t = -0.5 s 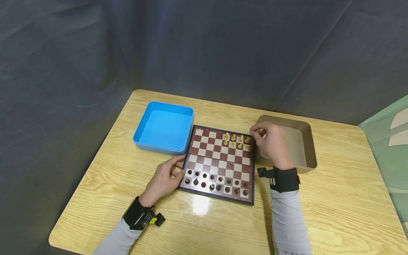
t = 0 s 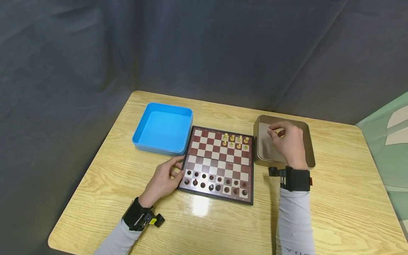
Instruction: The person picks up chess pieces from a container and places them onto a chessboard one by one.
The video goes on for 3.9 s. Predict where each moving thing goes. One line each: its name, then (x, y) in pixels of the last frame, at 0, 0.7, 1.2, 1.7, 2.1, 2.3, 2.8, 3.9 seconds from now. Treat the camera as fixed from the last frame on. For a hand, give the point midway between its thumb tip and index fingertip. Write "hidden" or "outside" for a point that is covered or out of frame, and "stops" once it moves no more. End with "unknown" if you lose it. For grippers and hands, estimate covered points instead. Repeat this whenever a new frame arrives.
tall gold chess piece: hidden hidden hidden hidden hidden hidden (282, 139) (244, 127)
right hand: (274, 129) (286, 135) (287, 138) (288, 139) (288, 141) (289, 141) (291, 140) (251, 123)

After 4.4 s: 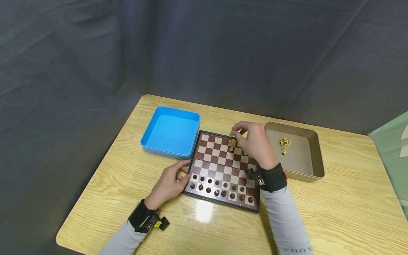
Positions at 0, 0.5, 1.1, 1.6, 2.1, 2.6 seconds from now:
tall gold chess piece: (232, 134) (226, 138) stops
right hand: (238, 131) (232, 135) (230, 137) (231, 138) (232, 136) (239, 132)

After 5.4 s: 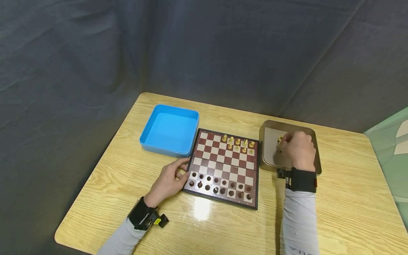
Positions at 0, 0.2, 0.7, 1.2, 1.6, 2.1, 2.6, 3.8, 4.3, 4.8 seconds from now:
gold chess pawn: (281, 140) (281, 139) (271, 135) (249, 136) (236, 138) (224, 143) stops
right hand: (289, 144) (289, 139) (278, 133) (256, 134) (242, 137) (229, 142) (228, 143) (248, 134) (264, 131) (271, 130)

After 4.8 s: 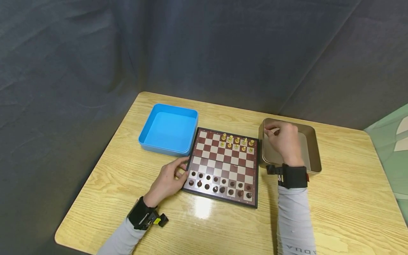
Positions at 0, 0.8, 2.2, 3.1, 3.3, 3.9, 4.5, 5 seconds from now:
gold chess bishop: hidden hidden hidden (282, 137) (281, 136) (257, 129) (242, 129) (229, 129)
right hand: (271, 129) (291, 133) (286, 140) (288, 140) (287, 139) (265, 129) (248, 128) (235, 129)

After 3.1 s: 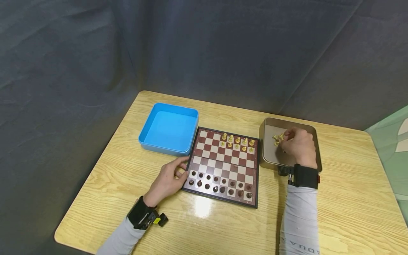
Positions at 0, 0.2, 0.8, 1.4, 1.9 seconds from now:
gold chess bishop: (283, 137) (281, 136) (258, 129) (242, 128) (230, 129)
right hand: (288, 140) (288, 139) (266, 129) (249, 128) (236, 129)

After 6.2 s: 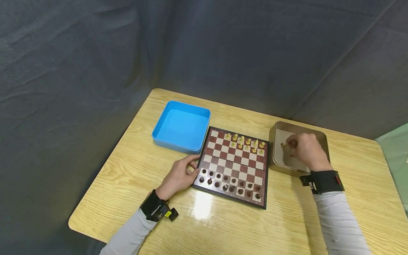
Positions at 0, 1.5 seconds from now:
gold chess pawn: (288, 143) (241, 131)
right hand: (294, 146) (246, 130)

